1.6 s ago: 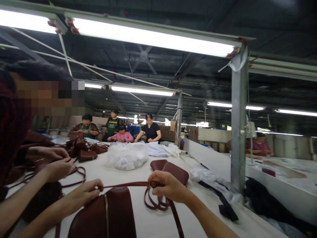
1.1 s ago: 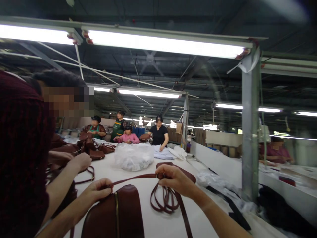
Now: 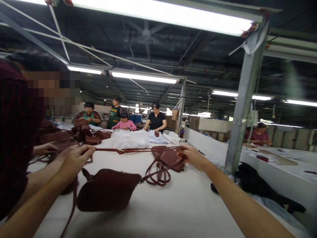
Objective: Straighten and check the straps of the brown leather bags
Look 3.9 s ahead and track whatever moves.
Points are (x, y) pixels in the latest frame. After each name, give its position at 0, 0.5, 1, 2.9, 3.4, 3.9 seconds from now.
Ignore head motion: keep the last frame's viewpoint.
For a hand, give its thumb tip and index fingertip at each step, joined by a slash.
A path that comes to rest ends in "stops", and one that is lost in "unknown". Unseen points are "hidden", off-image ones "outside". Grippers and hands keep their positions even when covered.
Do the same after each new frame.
brown leather bag with gold clasp and long strap: (108, 190) (115, 204) (125, 185) (131, 147) (139, 193) (133, 198)
right hand: (175, 152)/(176, 152) (181, 149)/(182, 151) (131, 86)/(119, 86) (160, 160)/(160, 160) (166, 175)/(161, 166) (161, 181)/(158, 174)

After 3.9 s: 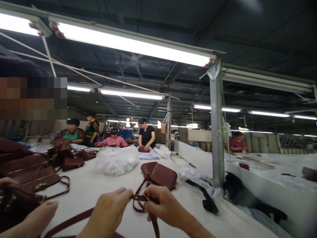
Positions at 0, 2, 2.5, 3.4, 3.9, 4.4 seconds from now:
brown leather bag with gold clasp and long strap: (113, 235) hidden hidden outside outside outside
left hand: (130, 197)/(133, 202) (78, 184)/(61, 201) unknown

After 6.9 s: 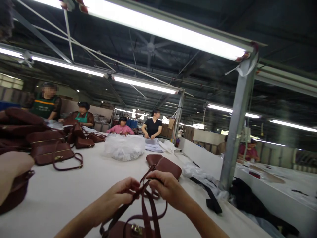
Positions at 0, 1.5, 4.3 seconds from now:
brown leather bag with gold clasp and long strap: (130, 231) (145, 225) (138, 237)
left hand: (134, 203)/(141, 195) (134, 213)/(137, 206) (110, 223)/(115, 218)
right hand: (150, 183)/(145, 184) (155, 182)/(150, 182) (167, 200)/(162, 197)

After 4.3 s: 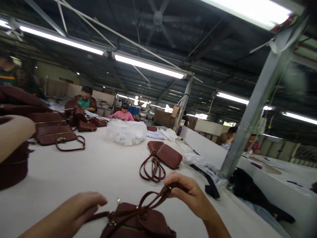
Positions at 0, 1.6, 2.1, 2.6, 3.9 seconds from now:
brown leather bag with gold clasp and long strap: (138, 223) (173, 201) (178, 187) (132, 221) (115, 233)
left hand: (109, 206)/(114, 200) (139, 212)/(143, 192) (168, 189)/(167, 191) (165, 185)/(166, 183) (129, 191)/(127, 195)
right hand: (171, 190)/(165, 186) (202, 179)/(195, 173) (185, 190)/(181, 181) (168, 192)/(170, 185) (159, 172)/(169, 180)

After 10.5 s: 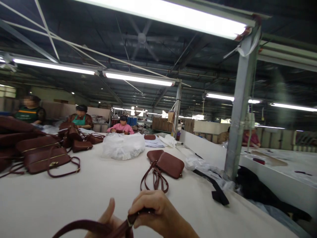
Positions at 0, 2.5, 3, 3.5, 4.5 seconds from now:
brown leather bag with gold clasp and long strap: (121, 229) (134, 218) (122, 222) outside outside
left hand: (116, 203)/outside (129, 201)/(131, 200) (69, 184)/(71, 186) (102, 181)/(106, 179) (101, 219)/(112, 226)
right hand: (129, 231)/(126, 215) (146, 228)/(138, 233) unknown

